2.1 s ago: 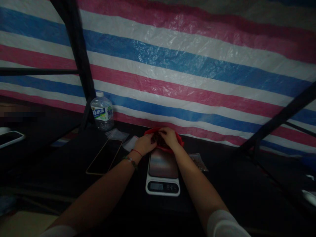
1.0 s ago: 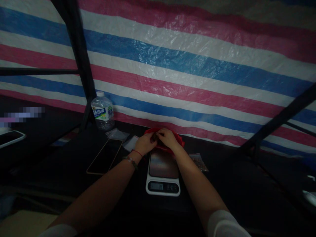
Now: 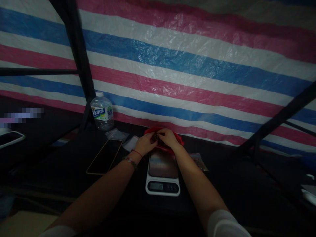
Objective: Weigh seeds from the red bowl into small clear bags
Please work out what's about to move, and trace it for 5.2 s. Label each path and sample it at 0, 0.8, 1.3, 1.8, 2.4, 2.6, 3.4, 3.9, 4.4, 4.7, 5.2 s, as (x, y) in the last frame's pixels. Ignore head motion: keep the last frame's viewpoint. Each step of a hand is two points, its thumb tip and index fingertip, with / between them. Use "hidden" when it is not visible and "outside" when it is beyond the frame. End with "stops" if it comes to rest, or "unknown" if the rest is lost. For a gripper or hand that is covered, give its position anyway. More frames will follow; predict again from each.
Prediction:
small clear measuring cup: (155, 138) (163, 149) (161, 157) (161, 157) (161, 157) (161, 157) (161, 156) (161, 156) (161, 144) (160, 137) (158, 136)
left hand: (156, 141)/(156, 133) (152, 138)/(150, 127) (154, 140)/(151, 127) (156, 144)/(159, 129) (159, 146)/(160, 135) (159, 146)/(160, 133) (154, 139)/(151, 133) (154, 139)/(151, 132) (155, 141)/(154, 135) (158, 144)/(156, 138) (158, 143)/(156, 137)
right hand: (159, 134)/(156, 134) (164, 151)/(157, 143) (158, 140)/(154, 141) (155, 143)/(152, 141) (156, 143)/(153, 145) (155, 145)/(154, 144) (165, 160)/(159, 155) (165, 160)/(159, 152) (164, 148)/(160, 142) (161, 142)/(158, 136) (158, 139)/(153, 132)

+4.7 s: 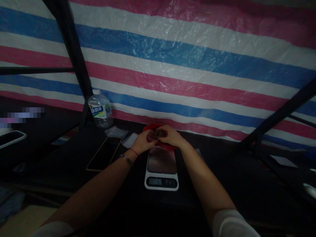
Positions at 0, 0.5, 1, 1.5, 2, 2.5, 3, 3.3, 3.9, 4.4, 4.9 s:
small clear measuring cup: (159, 134) (157, 132) (159, 140) (160, 153) stops
small clear zip bag: (151, 136) (151, 136) (143, 133) (144, 140) (153, 132) (156, 135) stops
left hand: (157, 141)/(155, 135) (157, 140)/(155, 134) (149, 130)/(149, 126) (147, 130)/(153, 128) (148, 132)/(153, 127) (156, 138)/(156, 132) (151, 131)/(151, 131) (151, 131)/(151, 131) (152, 133)/(152, 133) (153, 134)/(154, 135) (151, 132)/(152, 133)
right hand: (160, 139)/(156, 132) (157, 136)/(151, 129) (161, 146)/(154, 138) (157, 138)/(152, 129) (161, 129)/(160, 130) (160, 131)/(159, 128) (160, 130)/(160, 132) (161, 130)/(160, 131) (158, 133)/(157, 133) (156, 134)/(155, 135) (158, 131)/(158, 133)

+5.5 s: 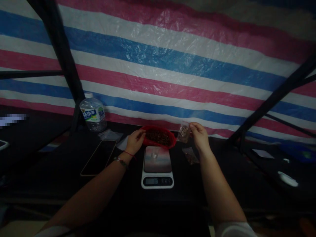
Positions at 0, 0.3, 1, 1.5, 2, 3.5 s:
small clear zip bag: (184, 133) (185, 153) (189, 151) stops
small clear zip bag: hidden hidden (131, 141) (133, 141) (162, 138) (146, 132)
left hand: (144, 133)/(146, 132) (144, 133)/(144, 130) (134, 141)/(131, 140) (131, 141)/(131, 143) (157, 144)/(161, 145) (145, 134)/(145, 137)
right hand: (190, 125)/(188, 124) (187, 146)/(187, 141) (189, 150)/(189, 142) (176, 140)/(172, 136) (165, 142)/(163, 146) (153, 133)/(149, 134)

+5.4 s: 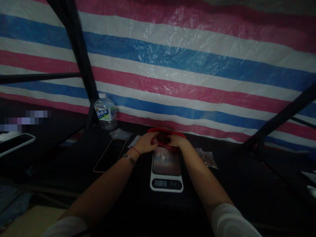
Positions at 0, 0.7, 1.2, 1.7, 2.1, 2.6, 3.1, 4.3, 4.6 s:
small clear zip bag: (155, 140) (153, 138) (160, 136) (158, 139) (157, 138) (157, 137) (157, 138) (157, 136) (150, 132)
left hand: (157, 144)/(161, 134) (155, 141)/(158, 131) (163, 140)/(166, 129) (160, 142)/(161, 130) (161, 141)/(160, 129) (159, 142)/(159, 129) (161, 143)/(161, 134) (161, 139)/(160, 132) (157, 133)/(152, 125)

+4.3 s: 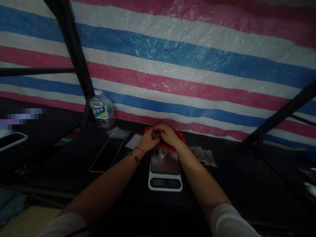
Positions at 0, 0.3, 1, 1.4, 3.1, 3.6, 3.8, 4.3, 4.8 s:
small clear measuring cup: (163, 153) (163, 153) (163, 153) (162, 154) (161, 154) (159, 132) (159, 135) stops
small clear zip bag: (155, 134) (149, 130) (149, 130) (147, 130) hidden (137, 140) stops
left hand: (160, 137)/(159, 131) (155, 131)/(150, 123) (154, 132)/(150, 124) (153, 130)/(148, 123) (156, 157)/(160, 144) (159, 133)/(159, 127) (159, 139)/(160, 134) stops
right hand: (161, 133)/(152, 131) (165, 137)/(160, 137) (165, 149)/(161, 148) (165, 153)/(163, 152) (161, 140)/(158, 135) (160, 138)/(156, 137) (163, 139)/(160, 139) (161, 134)/(156, 133) (167, 139)/(165, 138)

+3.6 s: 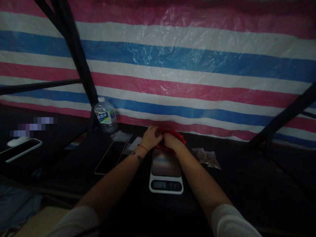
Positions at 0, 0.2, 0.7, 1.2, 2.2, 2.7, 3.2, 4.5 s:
small clear measuring cup: (158, 134) (159, 137) (159, 138) (158, 139) (160, 141) (157, 138) stops
left hand: (160, 135)/(160, 130) (160, 141)/(161, 136) (161, 141)/(161, 136) (161, 141)/(161, 135) (164, 143)/(164, 139) (160, 139)/(159, 133) (162, 143)/(162, 138) (161, 140)/(160, 133)
right hand: (161, 140)/(158, 139) (164, 141)/(161, 141) (161, 137)/(157, 135) (168, 141)/(166, 140) (162, 138)/(161, 136) (164, 144)/(161, 140) (165, 134)/(163, 133) (166, 135)/(162, 135)

